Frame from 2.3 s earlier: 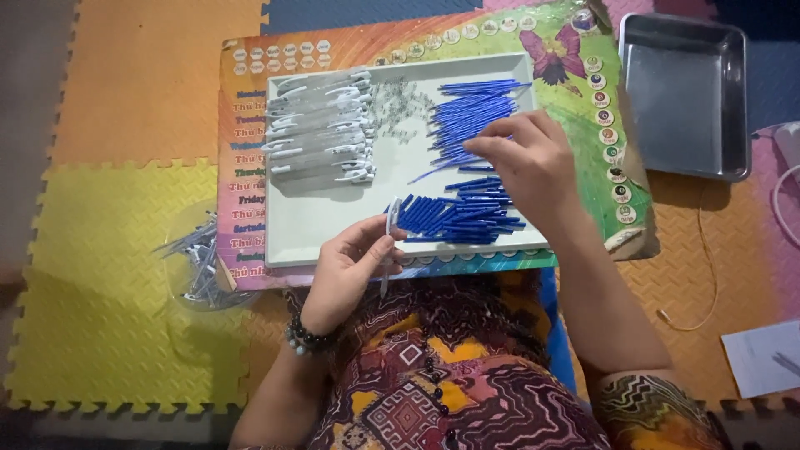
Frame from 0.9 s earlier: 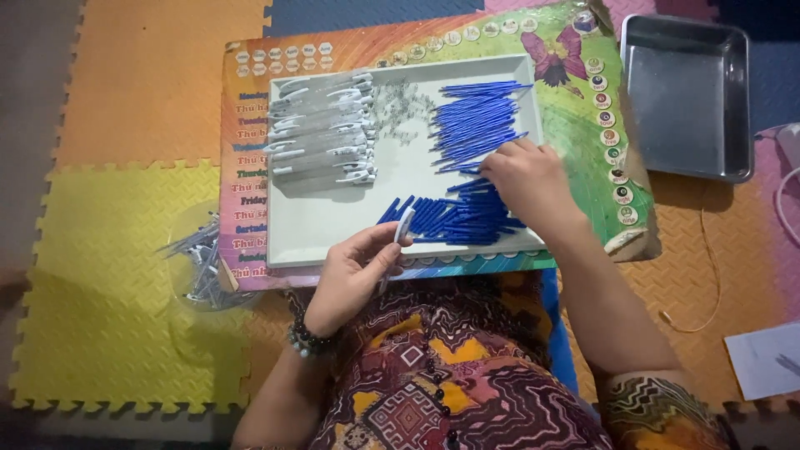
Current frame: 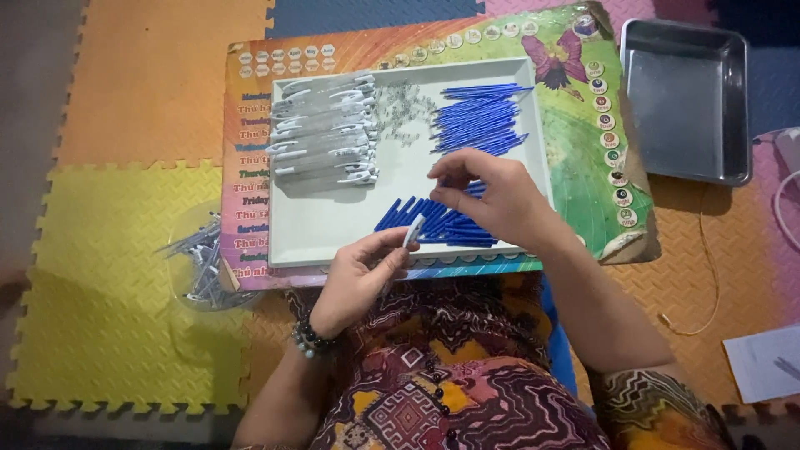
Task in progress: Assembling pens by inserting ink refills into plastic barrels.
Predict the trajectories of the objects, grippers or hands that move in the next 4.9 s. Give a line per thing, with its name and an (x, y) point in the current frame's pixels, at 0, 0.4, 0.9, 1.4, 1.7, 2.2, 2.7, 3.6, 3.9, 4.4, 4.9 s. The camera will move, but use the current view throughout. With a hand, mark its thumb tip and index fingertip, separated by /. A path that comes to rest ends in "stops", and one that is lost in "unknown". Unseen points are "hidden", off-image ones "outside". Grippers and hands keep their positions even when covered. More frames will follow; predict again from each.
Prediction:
clear pen barrel with white clip: (402, 250) (403, 247) (401, 247) (400, 236) (400, 229) (399, 228) (182, 209) hidden hidden hidden hidden
clear pen barrel with white clip: hidden hidden hidden hidden hidden hidden hidden hidden (331, 180) (349, 196) (404, 221)
short blue pen plunger: (438, 189) (431, 191) (425, 192) (421, 192) (430, 181) hidden hidden hidden hidden hidden hidden
small metal spring: hidden hidden hidden hidden hidden hidden hidden hidden (415, 144) (434, 154) (430, 178)
left hand: (405, 250)/(411, 229) (403, 248)/(410, 227) (402, 249)/(409, 226) (396, 241)/(403, 219) (391, 248)/(397, 229) (392, 247)/(396, 227) (200, 232)/(192, 218) (295, 193)/(300, 177) (322, 193)/(326, 175) (349, 197)/(353, 185) (407, 237)/(404, 216)
right hand: (439, 194)/(431, 177) (430, 189)/(434, 172) (435, 183)/(426, 174) (429, 188)/(423, 179) (439, 174)/(429, 172) (434, 179)/(426, 179) (487, 145)/(489, 141) (412, 134)/(419, 136) (423, 148)/(423, 145) (440, 166)/(438, 153) (437, 176)/(445, 166)

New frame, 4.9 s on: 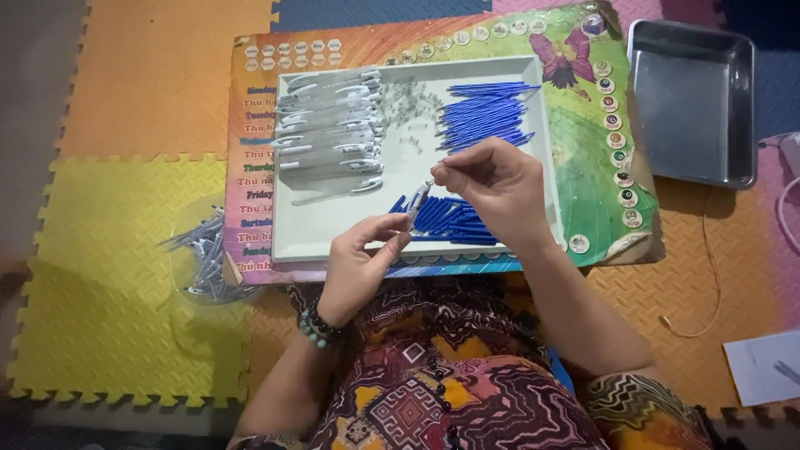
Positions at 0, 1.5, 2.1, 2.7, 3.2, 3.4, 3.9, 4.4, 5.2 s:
clear pen barrel with white clip: (408, 219) (379, 200) (390, 207) (397, 218) (406, 217) (394, 217) (395, 217) (395, 223) (400, 221)
thin blue ink refill: hidden (479, 166) (479, 166) (451, 175) hidden hidden hidden hidden hidden
short blue pen plunger: hidden hidden hidden hidden hidden hidden (444, 168) (441, 185) (436, 185)
left hand: (410, 234)/(407, 213) (379, 218)/(377, 198) (387, 225)/(387, 204) (391, 229)/(396, 210) (399, 232)/(401, 212) (391, 229)/(391, 209) (394, 231)/(391, 212) (397, 233)/(396, 214) (395, 232)/(397, 218)
right hand: (441, 174)/(449, 163) (494, 159)/(501, 155) (485, 149)/(487, 148) (466, 157)/(459, 162) (449, 175)/(420, 172) (467, 167)/(472, 172) (459, 167)/(457, 164) (453, 173)/(446, 167) (446, 184)/(443, 175)

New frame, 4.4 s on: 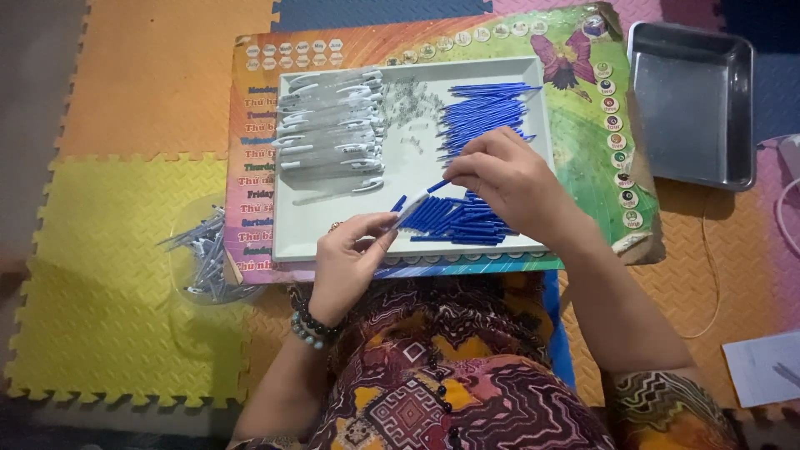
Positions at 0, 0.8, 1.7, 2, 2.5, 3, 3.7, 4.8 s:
clear pen barrel with white clip: (395, 222) (400, 220) (401, 221) (271, 201) hidden hidden hidden hidden
clear pen barrel with white clip: (339, 193) (339, 193) (339, 193) (339, 193) (339, 193) (334, 193) (361, 193) (375, 204)
left hand: (397, 232)/(396, 213) (395, 231)/(397, 217) (393, 234)/(395, 221) (269, 214)/(266, 201) (188, 258)/(179, 256) (318, 197)/(319, 188) (355, 206)/(359, 190) (370, 213)/(374, 199)
right hand: (454, 172)/(446, 166) (447, 183)/(443, 174) (440, 188)/(433, 183) (481, 132)/(479, 126) (492, 151)/(491, 146) (488, 161)/(496, 152) (423, 150)/(428, 146) (429, 155)/(429, 148)

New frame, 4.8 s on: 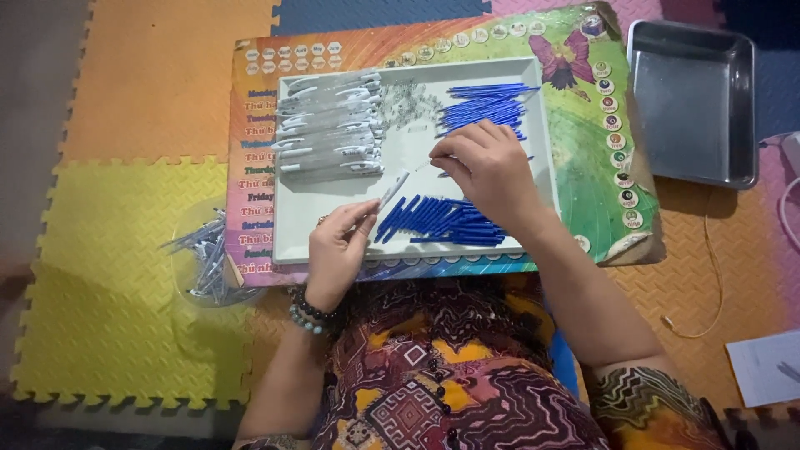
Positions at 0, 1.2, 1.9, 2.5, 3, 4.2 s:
clear pen barrel with white clip: (379, 206) (387, 199) (395, 213) (396, 217) (379, 207) (396, 218)
thin blue ink refill: hidden (481, 169) (462, 171) (462, 177) hidden hidden
left hand: (373, 215)/(377, 200) (376, 214)/(382, 198) (381, 223)/(391, 206) (380, 228)/(394, 210) (369, 217)/(378, 199) (381, 228)/(394, 215)
right hand: (432, 156)/(432, 150) (519, 158)/(528, 154) (502, 154)/(501, 154) (501, 155)/(497, 157) (431, 199)/(431, 201) (452, 183)/(448, 176)

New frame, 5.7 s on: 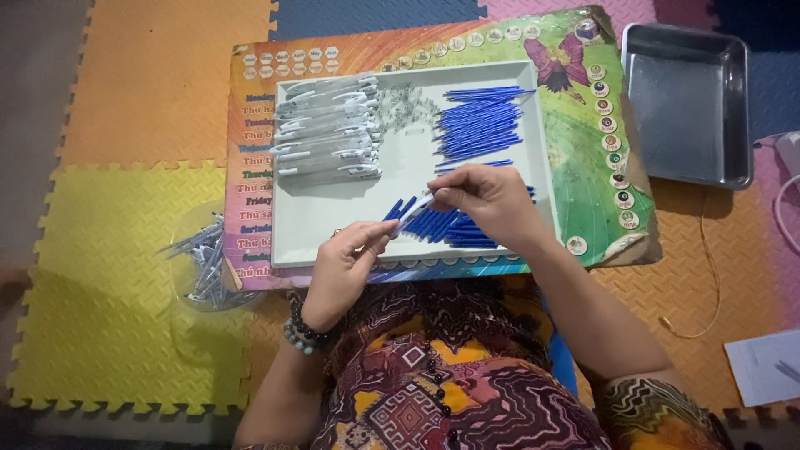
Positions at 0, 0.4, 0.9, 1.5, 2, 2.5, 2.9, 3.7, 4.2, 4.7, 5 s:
clear pen barrel with white clip: (399, 225) (398, 225) (398, 225) (186, 270) hidden hidden hidden hidden hidden hidden hidden
clear pen barrel with white clip: hidden hidden hidden hidden hidden (330, 171) (386, 214) (378, 216) (388, 213) (394, 225) (389, 232)
thin blue ink refill: (475, 165) (475, 165) (475, 165) hidden hidden hidden hidden (477, 167) (478, 169) (458, 175) (462, 186)
small metal spring: hidden hidden hidden hidden hidden (437, 177) (419, 189) hidden hidden hidden hidden
left hand: (385, 235)/(397, 221) (384, 238)/(394, 223) (382, 240)/(393, 224) (177, 292)/(183, 280) (277, 173)/(283, 160) (335, 176)/(345, 160) (396, 218)/(403, 200) (375, 210)/(378, 192) (379, 216)/(386, 196) (385, 223)/(394, 204) (383, 230)/(398, 209)
right hand: (441, 192)/(433, 188) (438, 188)/(431, 195) (437, 191)/(428, 189) (430, 190)/(433, 187) (436, 181)/(436, 178) (442, 182)/(439, 173) (427, 195)/(431, 182) (505, 161)/(507, 158) (504, 153)/(510, 156) (496, 157)/(495, 158) (491, 164)/(490, 163)

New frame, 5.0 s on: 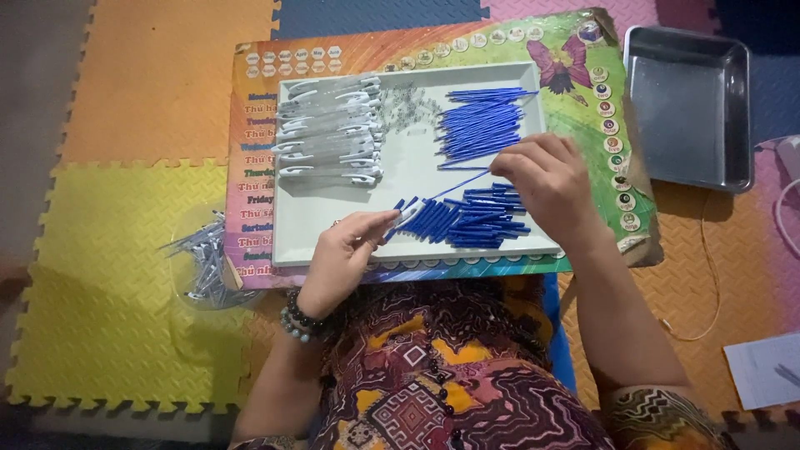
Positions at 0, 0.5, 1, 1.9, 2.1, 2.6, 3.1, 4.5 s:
clear pen barrel with white clip: (389, 230) (391, 219) (397, 227) (411, 235) (410, 236) (409, 237) (405, 235) hidden
short blue pen plunger: hidden hidden (496, 170) (450, 184) (446, 188) (437, 190) hidden hidden
left hand: (383, 227)/(398, 207) (379, 220)/(390, 200) (390, 226)/(399, 209) (404, 236)/(417, 218) (400, 238)/(414, 219) (400, 237)/(415, 219) (396, 236)/(411, 220) (320, 198)/(326, 181)
right hand: (492, 162)/(491, 161) (499, 164)/(500, 160) (501, 177)/(502, 172) (463, 179)/(455, 166) (457, 182)/(455, 168) (447, 188)/(440, 178) (439, 197)/(431, 192) (421, 145)/(415, 134)

